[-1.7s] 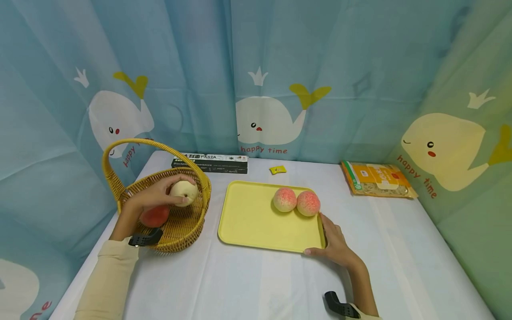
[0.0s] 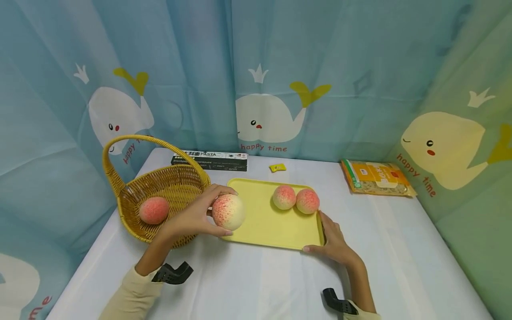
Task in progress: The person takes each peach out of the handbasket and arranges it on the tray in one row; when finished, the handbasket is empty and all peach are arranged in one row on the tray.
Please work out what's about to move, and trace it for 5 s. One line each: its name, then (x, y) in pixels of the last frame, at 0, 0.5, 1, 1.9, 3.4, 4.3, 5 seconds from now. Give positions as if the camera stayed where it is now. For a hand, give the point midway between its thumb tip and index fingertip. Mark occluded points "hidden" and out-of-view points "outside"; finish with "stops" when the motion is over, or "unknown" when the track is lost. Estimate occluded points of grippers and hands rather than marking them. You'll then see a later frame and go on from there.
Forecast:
cream and pink speckled peach: (228, 212) (244, 211) (251, 207) (258, 195) stops
left hand: (245, 214) (261, 213) (264, 208) (270, 195) stops

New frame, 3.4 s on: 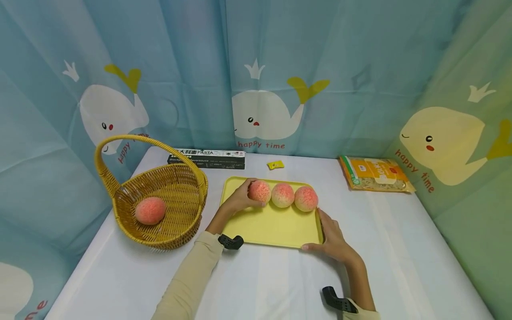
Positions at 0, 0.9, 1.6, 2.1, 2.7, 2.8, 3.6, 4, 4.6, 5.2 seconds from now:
left hand: (272, 191) (272, 191) (270, 191) (267, 193) (262, 204) (259, 208) (212, 221) (184, 199) (168, 197) (169, 205)

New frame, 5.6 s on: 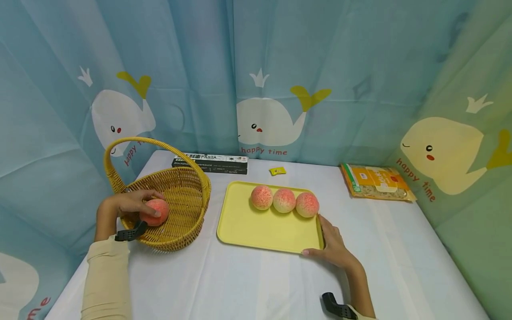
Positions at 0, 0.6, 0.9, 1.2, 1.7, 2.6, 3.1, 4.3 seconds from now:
deep pink peach: (154, 212) (155, 211) (156, 208) (159, 206) (167, 201) (177, 214) (193, 220) (242, 213)
left hand: (172, 208) (172, 208) (172, 205) (175, 202) (184, 197) (193, 212) (208, 222) (254, 212)

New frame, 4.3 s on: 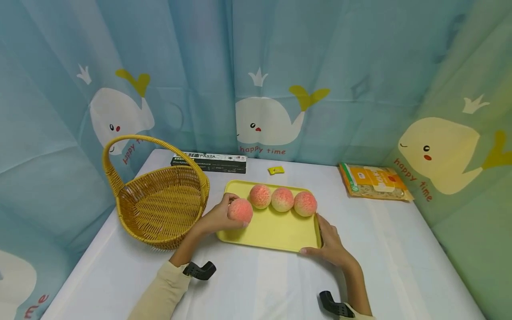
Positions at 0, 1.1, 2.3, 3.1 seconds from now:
deep pink peach: (240, 212) (238, 194) stops
left hand: (252, 210) (249, 192) stops

